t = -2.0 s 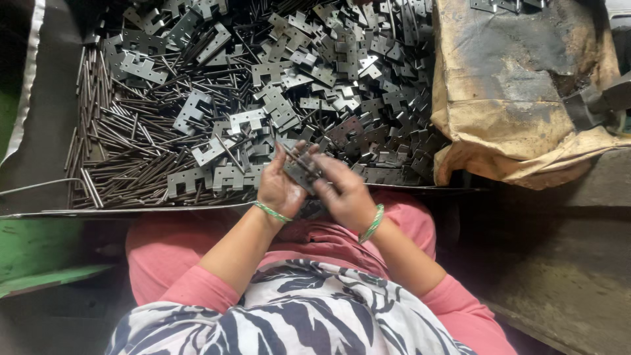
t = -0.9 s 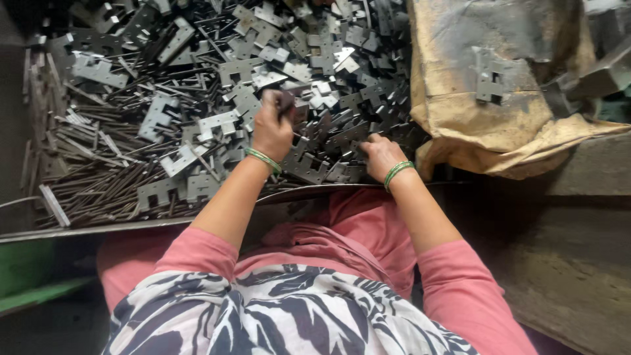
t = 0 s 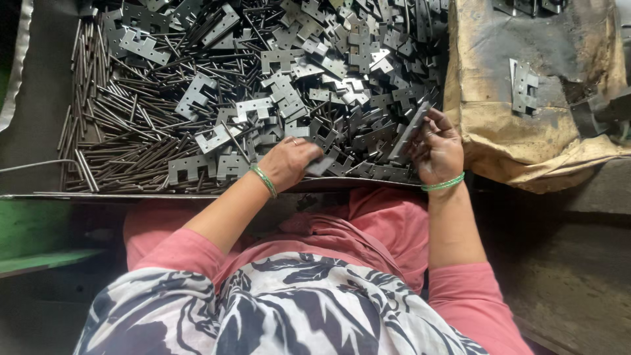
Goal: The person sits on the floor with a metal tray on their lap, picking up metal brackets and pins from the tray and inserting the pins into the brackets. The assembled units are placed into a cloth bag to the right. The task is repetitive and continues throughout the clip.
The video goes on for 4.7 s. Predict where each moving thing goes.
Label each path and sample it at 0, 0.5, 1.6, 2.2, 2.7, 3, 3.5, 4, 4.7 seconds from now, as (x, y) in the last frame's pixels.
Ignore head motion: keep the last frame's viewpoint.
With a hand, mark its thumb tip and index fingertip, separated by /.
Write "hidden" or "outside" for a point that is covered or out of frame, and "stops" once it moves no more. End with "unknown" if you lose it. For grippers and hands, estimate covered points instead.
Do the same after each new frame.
notched metal hinge bracket: (320, 161) (320, 155) (454, 87) (557, 56) (563, 73) (563, 73) (563, 73) (563, 73) hidden
dark metal hinge bracket: (409, 131) (337, 141) hidden hidden hidden hidden hidden hidden hidden
notched metal hinge bracket: hidden hidden (256, 113) (258, 134) (316, 166) (324, 100) (291, 95) (323, 140) (525, 77)
dark metal hinge bracket: hidden hidden hidden hidden (370, 115) (379, 118) (398, 121) (332, 147) hidden
left hand: (312, 161)/(317, 154) (301, 132)/(325, 130) (204, 96)/(238, 91) (267, 118)/(269, 118) (302, 162)/(304, 159) (314, 115)/(318, 103) (293, 73)/(299, 78) (338, 151)/(334, 137) (253, 111)/(236, 100)
right hand: (425, 122)/(424, 108) (340, 155)/(339, 124) (435, 122)/(439, 96) (535, 76)/(536, 65) (384, 139)/(370, 126) (388, 143)/(380, 134) (404, 124)/(408, 102) (346, 171)/(336, 138) (527, 92)/(548, 58)

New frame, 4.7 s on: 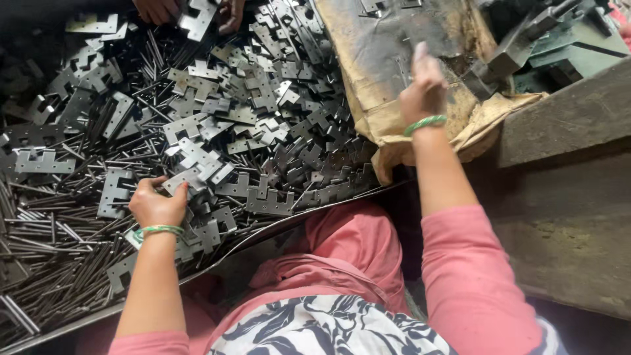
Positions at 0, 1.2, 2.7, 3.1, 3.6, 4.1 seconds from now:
notched metal hinge bracket: (185, 182) (416, 75) (416, 75) (416, 75) hidden hidden
notched metal hinge bracket: hidden (171, 197) (352, 93) (352, 93) (352, 93) hidden
notched metal hinge bracket: hidden hidden (253, 174) (133, 186) (247, 186) (241, 185)
dark metal hinge bracket: hidden hidden hidden (320, 165) (323, 143) (319, 161)
left hand: (184, 183)/(164, 179) (216, 182)/(203, 178) (253, 183)/(244, 165) (126, 175)/(126, 171) (233, 191)/(240, 186) (224, 193)/(236, 180)
right hand: (421, 75)/(423, 42) (320, 146)/(314, 135) (341, 130)/(325, 119) (338, 172)/(330, 167) (337, 139)/(337, 131) (326, 153)/(321, 145)

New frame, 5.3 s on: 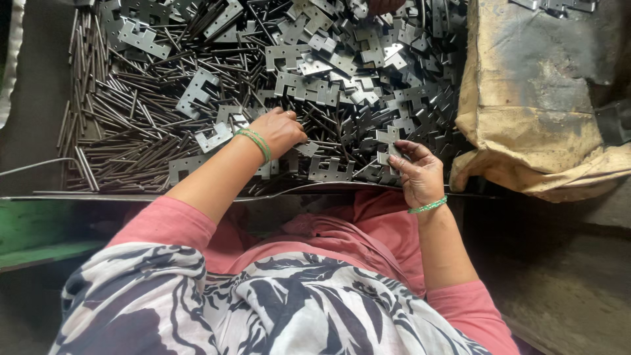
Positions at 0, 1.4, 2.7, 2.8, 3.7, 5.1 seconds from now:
notched metal hinge bracket: (306, 149) (440, 102) (525, 88) (525, 88) hidden hidden
notched metal hinge bracket: hidden hidden (174, 100) (216, 115) (282, 167) (524, 90)
dark metal hinge bracket: hidden hidden (370, 129) (365, 142) (301, 169) hidden
left hand: (289, 143)/(297, 142) (226, 155)/(233, 116) (229, 113)/(223, 92) (234, 127)/(234, 114) (282, 136)/(312, 140) (213, 84)/(203, 62)
right hand: (393, 158)/(398, 143) (448, 132)/(444, 100) (373, 152)/(368, 144) (371, 142)/(371, 136) (303, 183)/(292, 143) (375, 144)/(372, 136)

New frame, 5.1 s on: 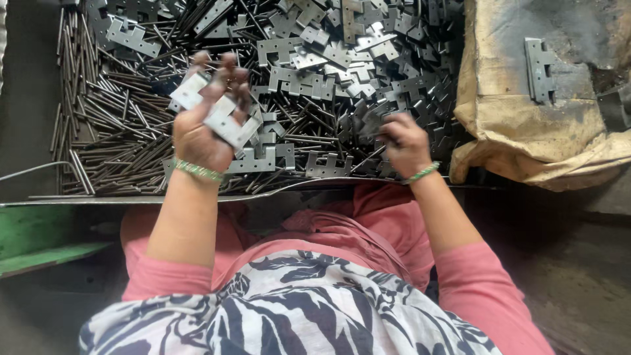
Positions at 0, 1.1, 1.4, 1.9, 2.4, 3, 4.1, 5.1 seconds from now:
notched metal hinge bracket: (215, 110) (313, 152) (432, 87) (544, 72) (544, 72) (544, 72) hidden hidden
dark metal hinge bracket: (373, 122) (326, 160) hidden hidden hidden hidden hidden hidden
notched metal hinge bracket: hidden hidden (262, 119) (263, 126) (230, 84) (333, 142) (402, 119) (544, 66)
dark metal hinge bracket: hidden hidden hidden hidden (361, 120) (382, 119) hidden hidden
left hand: (217, 85)/(206, 63) (320, 135)/(332, 134) (272, 129)/(248, 114) (268, 145)/(253, 123) (214, 108)/(207, 92) (320, 147)/(325, 135) (313, 188)/(319, 151) (268, 144)/(270, 136)
right hand: (384, 137)/(380, 130) (337, 174)/(323, 137) (441, 104)/(457, 74) (453, 100)/(445, 76) (371, 139)/(362, 121) (380, 136)/(389, 126) (422, 128)/(415, 108) (380, 165)/(374, 156)

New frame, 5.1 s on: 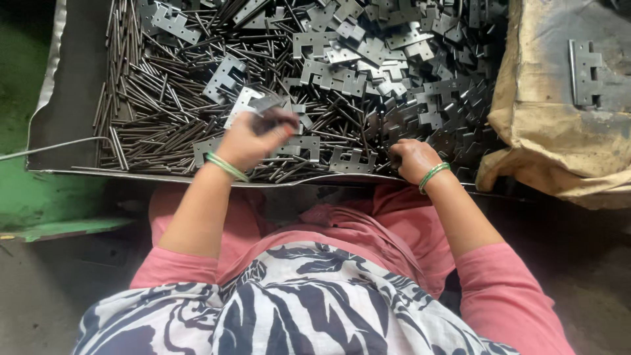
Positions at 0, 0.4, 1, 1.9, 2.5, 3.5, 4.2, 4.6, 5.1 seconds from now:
notched metal hinge bracket: (272, 112) (279, 145) (326, 149) (615, 79) (615, 79) (615, 79) hidden hidden hidden
dark metal hinge bracket: (396, 156) (450, 121) (331, 152) hidden hidden hidden hidden hidden hidden
notched metal hinge bracket: hidden hidden hidden (352, 126) (351, 142) (314, 152) (621, 37) (611, 58) (611, 58)
notched metal hinge bracket: hidden hidden hidden hidden hidden hidden (305, 144) (310, 145) (245, 94)
left hand: (289, 133)/(291, 125) (276, 150)/(278, 140) (311, 118)/(334, 116) (320, 121)/(323, 124) (333, 139)/(333, 135) (312, 123)/(331, 121) (304, 149)/(304, 135) (322, 154)/(321, 143) (258, 87)/(265, 89)
right hand: (399, 163)/(393, 153) (469, 111)/(467, 101) (328, 168)/(323, 132) (512, 80)/(505, 72) (381, 130)/(360, 111) (335, 165)/(329, 132) (567, 50)/(595, 19) (444, 107)/(433, 91) (399, 141)/(398, 131)

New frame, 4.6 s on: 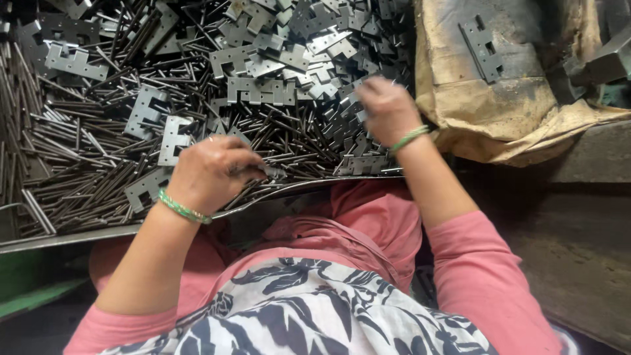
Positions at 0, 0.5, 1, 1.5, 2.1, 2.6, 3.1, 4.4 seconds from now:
notched metal hinge bracket: (251, 170) (169, 133) (263, 163) (256, 169) (413, 87) (489, 57) stops
dark metal hinge bracket: hidden (340, 127) (352, 133) (286, 151) hidden hidden hidden hidden
notched metal hinge bracket: hidden hidden hidden hidden hidden (234, 179) (129, 157) (265, 179)
dark metal hinge bracket: hidden hidden hidden hidden hidden hidden (343, 127) (273, 174)
left hand: (264, 177)/(260, 166) (180, 124)/(188, 125) (270, 178)/(264, 172) (231, 150)/(257, 143) (225, 183)/(195, 171) (239, 184)/(238, 171) (87, 132)/(97, 110) (242, 157)/(265, 148)
right hand: (376, 106)/(362, 93) (341, 147)/(337, 137) (369, 121)/(370, 118) (303, 170)/(297, 152) (412, 100)/(419, 78) (407, 87)/(394, 75) (364, 128)/(360, 123) (281, 195)/(270, 150)

